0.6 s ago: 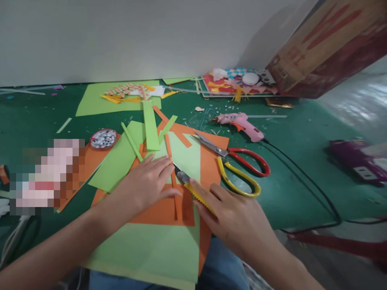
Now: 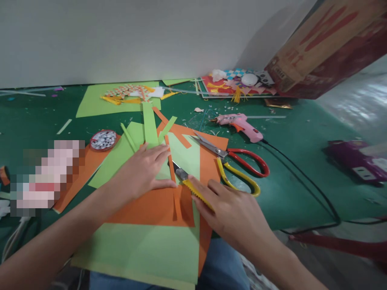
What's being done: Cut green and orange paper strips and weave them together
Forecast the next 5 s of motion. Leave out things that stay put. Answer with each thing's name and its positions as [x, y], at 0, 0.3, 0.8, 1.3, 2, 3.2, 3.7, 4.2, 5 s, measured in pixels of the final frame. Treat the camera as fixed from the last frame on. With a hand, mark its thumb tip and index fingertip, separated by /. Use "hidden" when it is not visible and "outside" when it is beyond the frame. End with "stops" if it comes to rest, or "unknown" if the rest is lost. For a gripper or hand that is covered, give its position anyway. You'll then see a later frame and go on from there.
yellow utility knife: [191, 186] [190, 180] [188, 173] [187, 171] [184, 159] [188, 159] [192, 157] [193, 158] [189, 162]
narrow green paper strip: [129, 139] [129, 139] [129, 139] [129, 139] [129, 139] [129, 139] [139, 158] [115, 138] [155, 154]
left hand: [178, 185]/[172, 153] [178, 186]/[172, 153] [179, 186]/[172, 153] [176, 174]/[170, 146] [175, 174]/[169, 144] [177, 173]/[170, 147] [138, 152]/[145, 152] [142, 160]/[150, 166] [155, 182]/[160, 187]
right hand: [199, 192]/[190, 177] [196, 187]/[188, 171] [194, 178]/[186, 164] [193, 177]/[185, 162] [188, 163]/[183, 150] [192, 165]/[189, 151] [195, 165]/[192, 150] [196, 167]/[191, 151] [193, 172]/[186, 153]

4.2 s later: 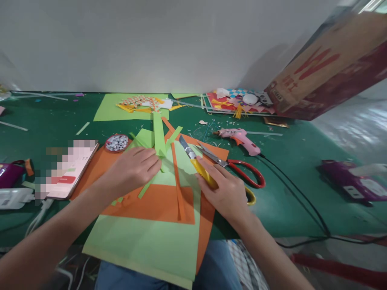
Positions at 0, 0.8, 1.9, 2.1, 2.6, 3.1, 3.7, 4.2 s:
yellow utility knife: [198, 164] [194, 167] [208, 165] [213, 174] [215, 182] [215, 210] [213, 212] [209, 214]
narrow green paper strip: [137, 141] [166, 157] [183, 162] [183, 164] [183, 161] stops
left hand: [154, 161]/[160, 168] [164, 182]/[166, 188] [178, 189]/[183, 189] [180, 198]/[187, 195] [176, 187]/[183, 186] [173, 187]/[182, 186] stops
right hand: [200, 172]/[196, 157] [197, 176]/[192, 159] [211, 176]/[204, 160] [221, 185]/[211, 169] [223, 191]/[215, 176] [230, 218]/[214, 207] [229, 222]/[213, 211] [225, 226]/[210, 210]

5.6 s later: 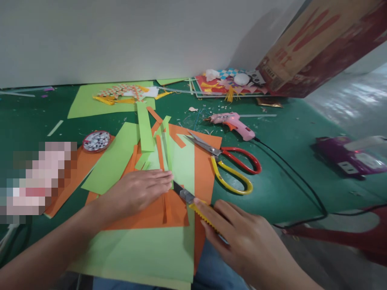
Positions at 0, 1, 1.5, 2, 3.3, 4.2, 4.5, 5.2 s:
yellow utility knife: [197, 208] [197, 205] [196, 204] [195, 200] [195, 188] [195, 195] [193, 186] [195, 190]
narrow green paper strip: [169, 158] [170, 154] [170, 154] [170, 153] [170, 162] [169, 168] [169, 170] [173, 184]
left hand: [162, 189]/[172, 185] [175, 182]/[173, 164] [176, 186]/[172, 165] [176, 186]/[173, 164] [179, 197]/[174, 170] [176, 191]/[171, 162] [176, 190]/[171, 161] [182, 205]/[174, 170]
right hand: [210, 216]/[195, 202] [210, 211]/[194, 198] [210, 208]/[194, 196] [206, 206]/[192, 192] [203, 195]/[191, 182] [204, 201]/[191, 188] [201, 193]/[188, 179] [203, 196]/[190, 182]

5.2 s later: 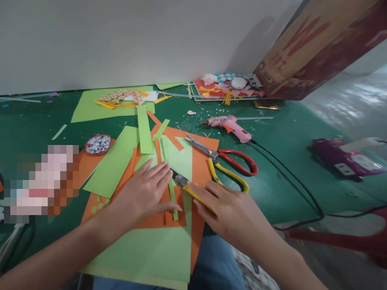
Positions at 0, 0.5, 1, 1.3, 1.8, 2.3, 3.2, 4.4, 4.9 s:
yellow utility knife: [192, 191] [193, 193] [189, 185] [186, 177] [188, 182] [189, 183] [183, 165] [188, 137] [163, 136]
narrow green paper strip: [171, 185] [170, 183] [170, 183] [170, 183] [172, 190] [173, 197] [173, 197] [170, 191] [170, 191]
left hand: [180, 206]/[173, 172] [173, 184]/[169, 156] [172, 184]/[169, 156] [172, 185]/[168, 155] [177, 197]/[171, 164] [174, 187]/[169, 153] [175, 189]/[169, 154] [157, 149]/[158, 140] [138, 144]/[148, 143]
right hand: [200, 197]/[187, 183] [200, 199]/[188, 185] [198, 191]/[187, 179] [196, 182]/[186, 171] [196, 186]/[185, 175] [197, 188]/[185, 177] [190, 171]/[180, 160] [192, 143]/[186, 134] [168, 146]/[166, 137]

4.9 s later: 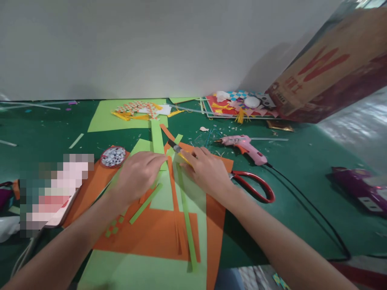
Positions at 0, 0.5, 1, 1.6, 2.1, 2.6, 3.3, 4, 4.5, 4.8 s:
yellow utility knife: [184, 156] [184, 158] [193, 162] stops
narrow green paper strip: [185, 211] [187, 214] [189, 224] [152, 207] [155, 213] [154, 219] [164, 219] [191, 213] [190, 183] [200, 185]
left hand: [158, 161]/[167, 160] [158, 168]/[165, 170] [158, 168]/[166, 170] [178, 168]/[187, 186] [181, 180]/[175, 190] [187, 186]/[176, 195] [186, 188]/[178, 189] [185, 182]/[176, 182] [178, 175]/[173, 178] [173, 171]/[170, 173]
right hand: [184, 163]/[182, 152] [178, 178]/[175, 163] [182, 173]/[184, 174] [183, 166]/[195, 170] [170, 175]/[172, 170] [177, 169]/[186, 175] [179, 176]/[181, 179] [178, 178]/[181, 175] [203, 187]/[205, 196] [227, 193]/[225, 202]

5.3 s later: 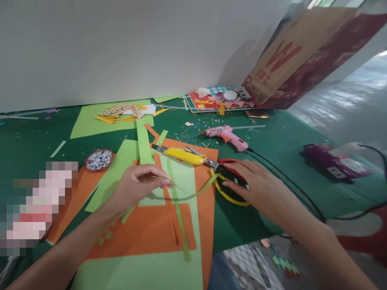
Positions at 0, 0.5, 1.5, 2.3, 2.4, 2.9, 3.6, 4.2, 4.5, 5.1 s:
scissors with red and yellow handles: [220, 169] [224, 169] [197, 194] [196, 197] [196, 197] [198, 197] [228, 171] [227, 178] stops
narrow green paper strip: [189, 193] [191, 203] [173, 200] [174, 205] [174, 205] [176, 207] [190, 197] [178, 187] [171, 184] [156, 189]
left hand: [170, 181]/[168, 182] [173, 187]/[175, 191] [161, 181]/[168, 191] [162, 179]/[171, 197] [163, 180]/[172, 198] [167, 180]/[172, 195] [165, 174]/[166, 185] [155, 164]/[150, 178] [154, 164]/[149, 177] [151, 162]/[146, 172]
right hand: [226, 178]/[222, 169] [232, 175]/[233, 154] [210, 194]/[198, 177] [208, 198]/[196, 182] [209, 198]/[196, 183] [212, 200]/[197, 186] [227, 175]/[229, 165] [233, 179]/[231, 168] [189, 192]/[190, 196] [181, 169]/[169, 174]

